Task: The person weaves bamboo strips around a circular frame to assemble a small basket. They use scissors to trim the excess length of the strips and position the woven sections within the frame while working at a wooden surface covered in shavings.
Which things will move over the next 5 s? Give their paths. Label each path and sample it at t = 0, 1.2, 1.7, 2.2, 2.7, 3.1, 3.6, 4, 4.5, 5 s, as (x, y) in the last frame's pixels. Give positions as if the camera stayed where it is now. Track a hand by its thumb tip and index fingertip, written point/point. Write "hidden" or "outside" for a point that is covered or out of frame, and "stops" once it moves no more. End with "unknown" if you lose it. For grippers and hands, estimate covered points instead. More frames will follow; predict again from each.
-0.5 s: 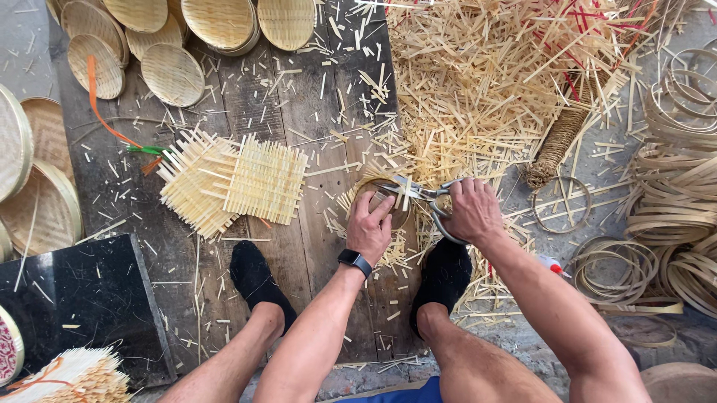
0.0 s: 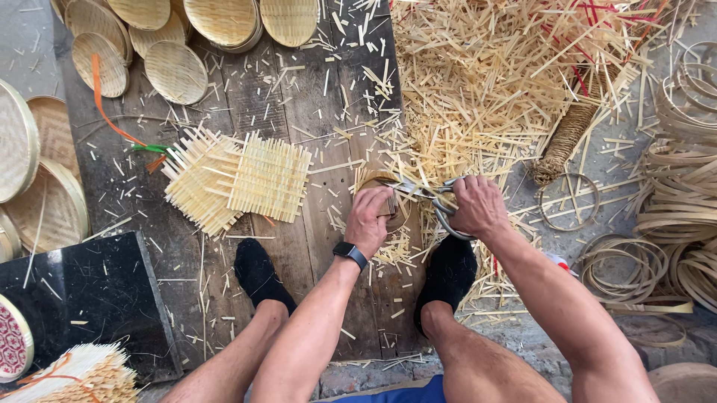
large metal scissors: (432, 196) (441, 196) (444, 195) (442, 200) (449, 200) (463, 184) (484, 180) stops
round wooden mold with block handle: (382, 203) (383, 208) (384, 209) (387, 216) (386, 218) (387, 221) (393, 226) (393, 226) (393, 226) (386, 218)
small bamboo basket with ring rim: (381, 200) (382, 205) (386, 207) (388, 214) (386, 217) (387, 218) (384, 217) (392, 220) (392, 221) (385, 217)
left hand: (382, 216)/(392, 191) (400, 222)/(397, 195) (385, 225)/(403, 214) (387, 231)/(397, 235) (383, 237)/(385, 239) (383, 241)/(395, 235) (374, 200)/(365, 195) (378, 198)/(381, 192) (376, 195)/(376, 194) (364, 220)/(371, 216)
right hand: (454, 210)/(465, 190) (450, 211)/(472, 191) (456, 211)/(476, 192) (450, 217)/(476, 194) (460, 215)/(482, 196) (475, 201)/(492, 191) (459, 205)/(472, 201) (415, 210)/(415, 211) (415, 213)/(416, 217) (403, 222)/(406, 227)

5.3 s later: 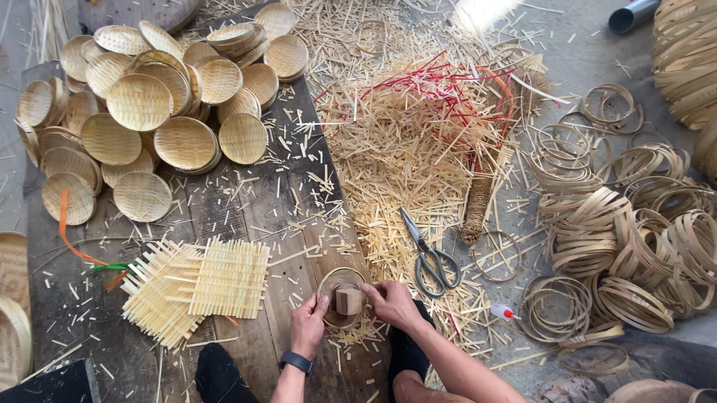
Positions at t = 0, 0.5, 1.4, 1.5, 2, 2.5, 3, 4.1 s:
round wooden mold with block handle: (345, 300) (357, 294) (360, 288) (353, 288) (339, 277) (341, 277) hidden hidden
square woven bamboo mat: (229, 278) (229, 278) (229, 278) (229, 278) (228, 266) (267, 259) (343, 277) (335, 286)
left hand: (325, 297)/(327, 290) (339, 275)/(343, 274) (299, 254)/(305, 258) (332, 277)/(338, 292) (242, 281)/(216, 310) (263, 288)/(259, 287) (319, 292)/(314, 287) (296, 305)/(277, 298)
right hand: (363, 291)/(373, 297) (350, 297)/(363, 285) (378, 282)/(369, 287) (378, 279)/(364, 280) (356, 282)/(356, 289) (368, 273)/(364, 286) (366, 275)/(367, 271) (479, 267)/(479, 263)

